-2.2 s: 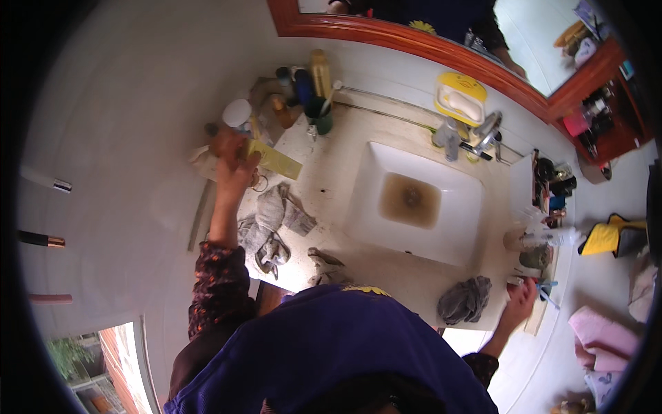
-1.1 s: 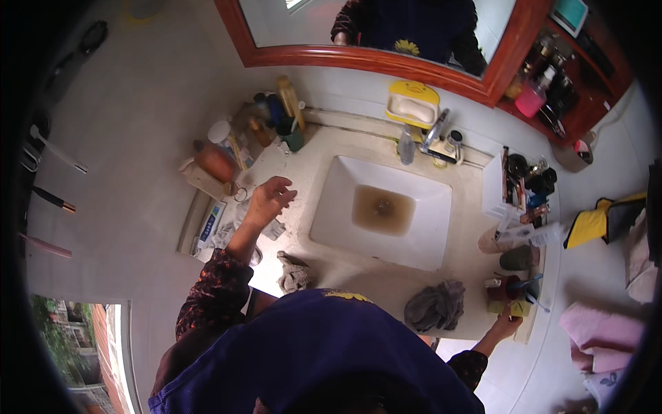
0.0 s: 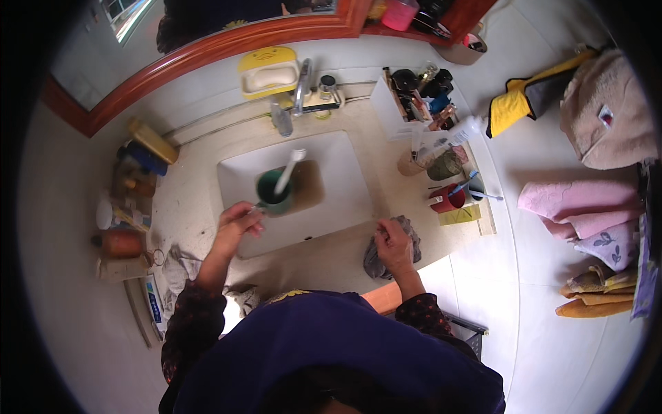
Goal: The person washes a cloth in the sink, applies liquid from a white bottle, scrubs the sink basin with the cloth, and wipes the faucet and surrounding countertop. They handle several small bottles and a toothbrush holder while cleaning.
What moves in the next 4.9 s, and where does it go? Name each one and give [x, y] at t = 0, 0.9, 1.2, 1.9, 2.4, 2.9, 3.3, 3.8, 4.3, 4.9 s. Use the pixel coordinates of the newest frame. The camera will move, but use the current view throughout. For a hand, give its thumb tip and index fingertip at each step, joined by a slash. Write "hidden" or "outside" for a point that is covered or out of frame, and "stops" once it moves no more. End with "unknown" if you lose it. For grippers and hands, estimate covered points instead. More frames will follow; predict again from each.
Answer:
green mug with white toothbrush: [275, 191] [409, 145] stops
left hand: [258, 212]/[258, 212] [399, 160]/[393, 157] [339, 207]/[336, 198] [194, 295]/[178, 285] [196, 297]/[178, 286] [196, 295]/[177, 285] [193, 293]/[176, 284] [194, 292]/[177, 282] [196, 292]/[180, 280] [202, 293]/[185, 282]
right hand: [381, 234]/[383, 222] [391, 242]/[391, 237] [396, 232]/[396, 225] [283, 201]/[285, 193] [329, 159]/[333, 161] [342, 140]/[345, 145] [256, 205]/[260, 191] [297, 226]/[287, 217] [285, 219]/[277, 209] [153, 143]/[155, 115]

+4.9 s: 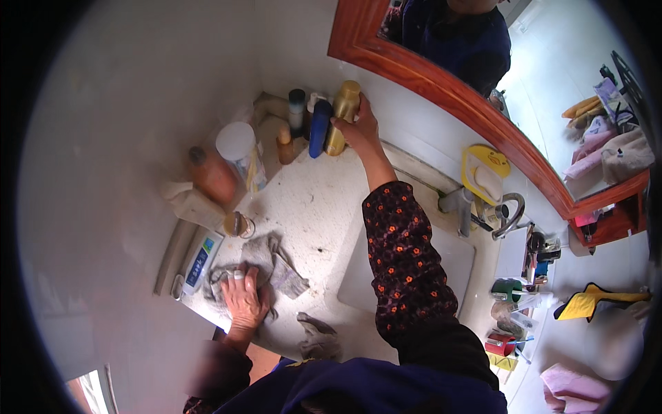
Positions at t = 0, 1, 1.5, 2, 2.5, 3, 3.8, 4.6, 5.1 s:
tall gold bottle: [342, 118] [527, 249] [522, 243] stops
blue bottle: [319, 128] [319, 128] [319, 128] [319, 128] [394, 228] [505, 263] [512, 268] stops
pale teal bottle with dark cap: [297, 112] [297, 112] [297, 112] [297, 112] [297, 112] [297, 112] [297, 112] [331, 127] [497, 305]
brown bottle with white pump: [311, 112] [311, 112] [311, 112] [311, 112] [311, 112] [311, 112] [311, 112] [342, 147] [483, 322]
left hand: [261, 292]/[253, 270] [250, 275]/[239, 253] [254, 284]/[244, 264] [264, 286]/[255, 266] [255, 289]/[244, 267] [252, 277]/[236, 257] [267, 288]/[256, 267] [267, 297]/[256, 272] [255, 277]/[239, 255]
right hand: [333, 120]/[353, 96] [516, 238]/[530, 242] [520, 250]/[532, 250] [323, 148]/[352, 120] [380, 232]/[392, 215] [496, 261]/[509, 258] [338, 164]/[356, 139] [323, 131]/[335, 122] [491, 301]/[499, 301]

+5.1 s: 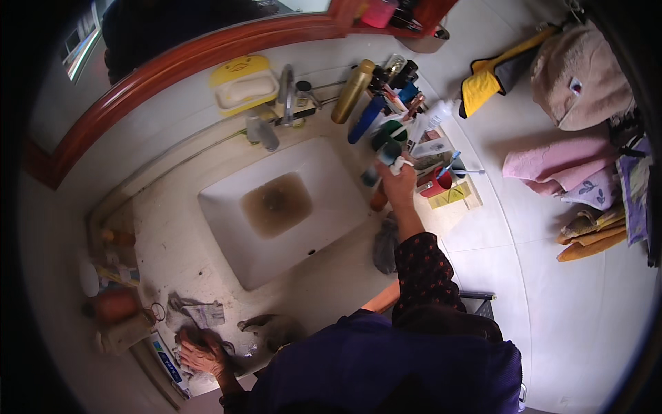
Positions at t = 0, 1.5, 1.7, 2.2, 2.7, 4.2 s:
pale teal bottle with dark cap: [381, 164] [404, 160] stops
brown bottle with white pump: [386, 188] [426, 183] [405, 172] [411, 177] [411, 179] hidden
left hand: [203, 331]/[180, 329] [212, 326]/[193, 319] [208, 331]/[188, 326] [183, 315]/[159, 304] [114, 229]/[105, 224] [299, 251]/[285, 228]
right hand: [377, 164]/[387, 156] [422, 176]/[428, 169] [403, 164]/[414, 156] [403, 186]/[423, 175] [423, 220]/[435, 207] [360, 227]/[355, 215]

